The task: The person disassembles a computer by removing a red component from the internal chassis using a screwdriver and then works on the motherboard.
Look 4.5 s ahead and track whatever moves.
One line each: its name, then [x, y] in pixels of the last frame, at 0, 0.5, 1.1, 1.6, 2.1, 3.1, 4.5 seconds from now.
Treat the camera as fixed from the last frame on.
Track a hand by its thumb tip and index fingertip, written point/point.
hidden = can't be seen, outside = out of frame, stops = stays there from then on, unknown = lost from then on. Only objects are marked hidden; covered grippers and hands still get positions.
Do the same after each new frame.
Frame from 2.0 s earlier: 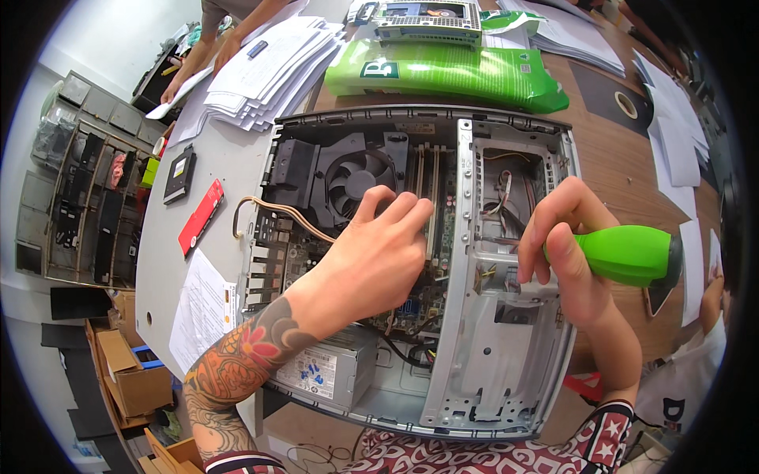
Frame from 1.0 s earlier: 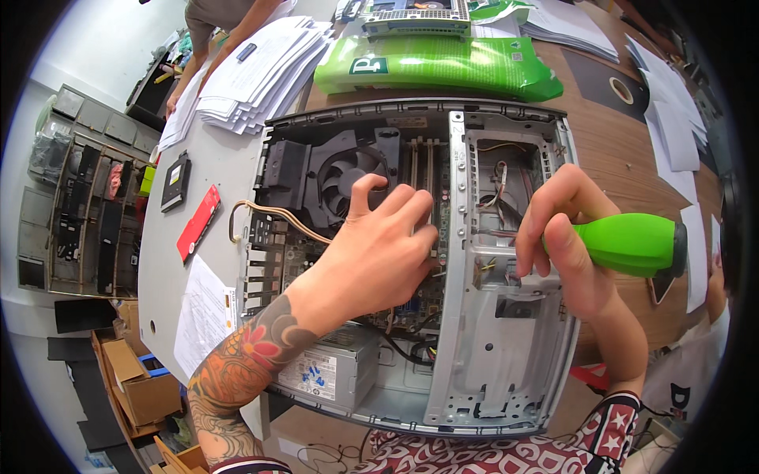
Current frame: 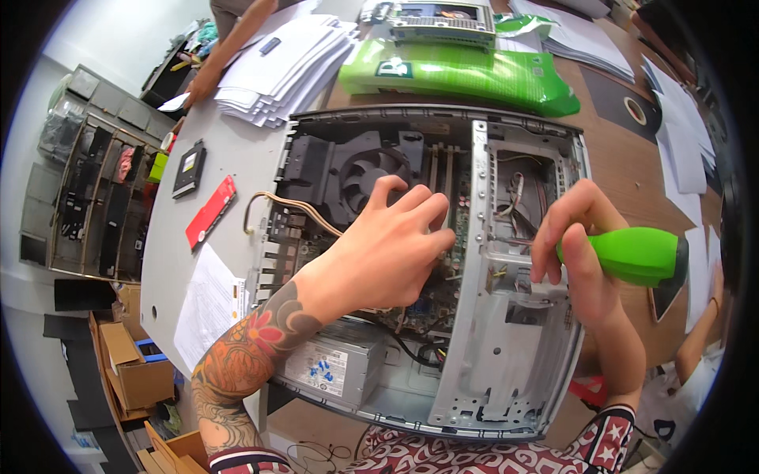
green-handled screwdriver: [608, 254] [607, 256] [606, 253] [608, 254] [603, 252] [593, 248] [451, 253]
left hand: [416, 260]/[435, 246] [410, 262]/[426, 248] [420, 265]/[421, 248] [423, 260]/[421, 245] [421, 262]/[442, 251] [448, 259]/[441, 252] [417, 260]/[440, 256]

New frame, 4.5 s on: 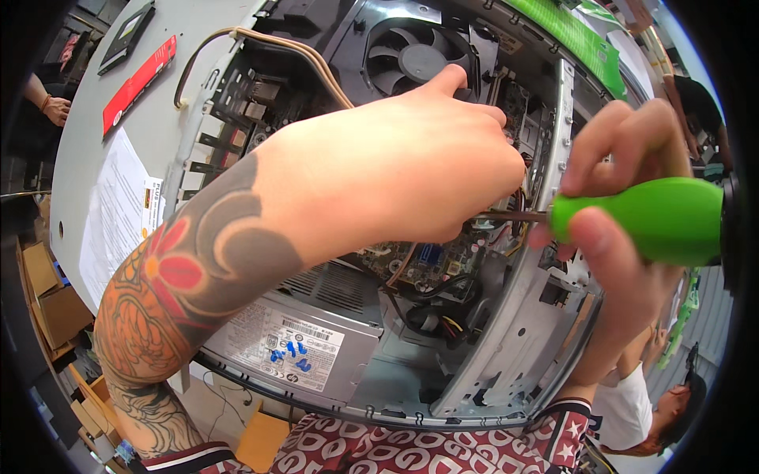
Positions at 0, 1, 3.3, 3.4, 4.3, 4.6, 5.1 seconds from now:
green-handled screwdriver: [605, 218] [555, 245] hidden hidden [669, 213] [673, 215] [708, 227]
left hand: [438, 188]/[469, 193] [433, 212]/[444, 214] [445, 210]/[457, 188] [460, 210]/[473, 186] [463, 123]/[446, 99] [425, 145]/[413, 106] [414, 142]/[485, 71]
right hand: [591, 221]/[623, 174] [503, 273]/[553, 208] unknown

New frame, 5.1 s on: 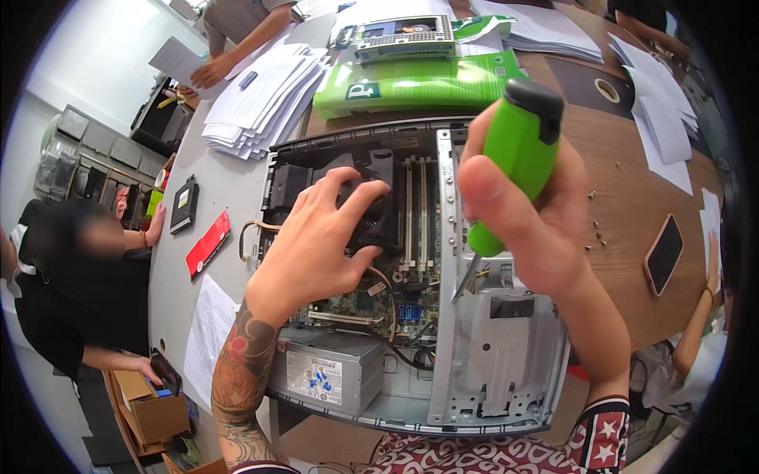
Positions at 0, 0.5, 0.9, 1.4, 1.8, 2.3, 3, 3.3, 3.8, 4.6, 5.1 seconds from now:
green-handled screwdriver: [504, 196] [485, 203] [430, 262] [434, 257] [434, 258] [434, 256] [483, 205] [495, 203] [525, 211] [531, 216] [485, 212]
left hand: [370, 248]/[383, 185] [395, 247]/[402, 210] [397, 244]/[404, 212] [399, 244]/[405, 212] [398, 239]/[406, 206] [402, 222]/[401, 199] [322, 297]/[323, 273] [336, 385]/[317, 337] [299, 418]/[311, 350] [283, 404]/[296, 386] [325, 365]/[316, 345]
right hand: [472, 171]/[467, 144] [453, 212]/[455, 154] [412, 312]/[417, 244] [422, 301]/[419, 240] [421, 302]/[421, 241] [421, 295]/[421, 243] [465, 145]/[476, 142] [486, 161]/[480, 135] [548, 132]/[527, 134] [536, 178]/[547, 173] [463, 213]/[486, 183]

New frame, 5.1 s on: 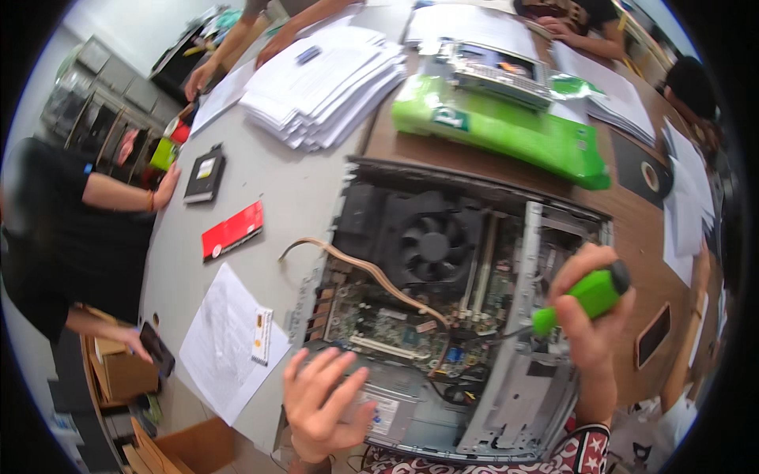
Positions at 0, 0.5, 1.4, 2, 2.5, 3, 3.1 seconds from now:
green-handled screwdriver: [563, 308] [561, 300] [557, 296] [527, 306] [639, 275] [649, 314] [645, 314]
left hand: [370, 399]/[360, 377] [365, 387]/[352, 367] [357, 386]/[349, 371] [349, 388]/[346, 367] [348, 382]/[347, 366] [374, 395]/[357, 372] [376, 397]/[358, 373]
right hand: [548, 306]/[568, 280] [526, 311]/[550, 299] [524, 302]/[550, 294] [508, 318]/[522, 283] [660, 232]/[640, 226] [684, 301]/[674, 301] [678, 302]/[669, 302]

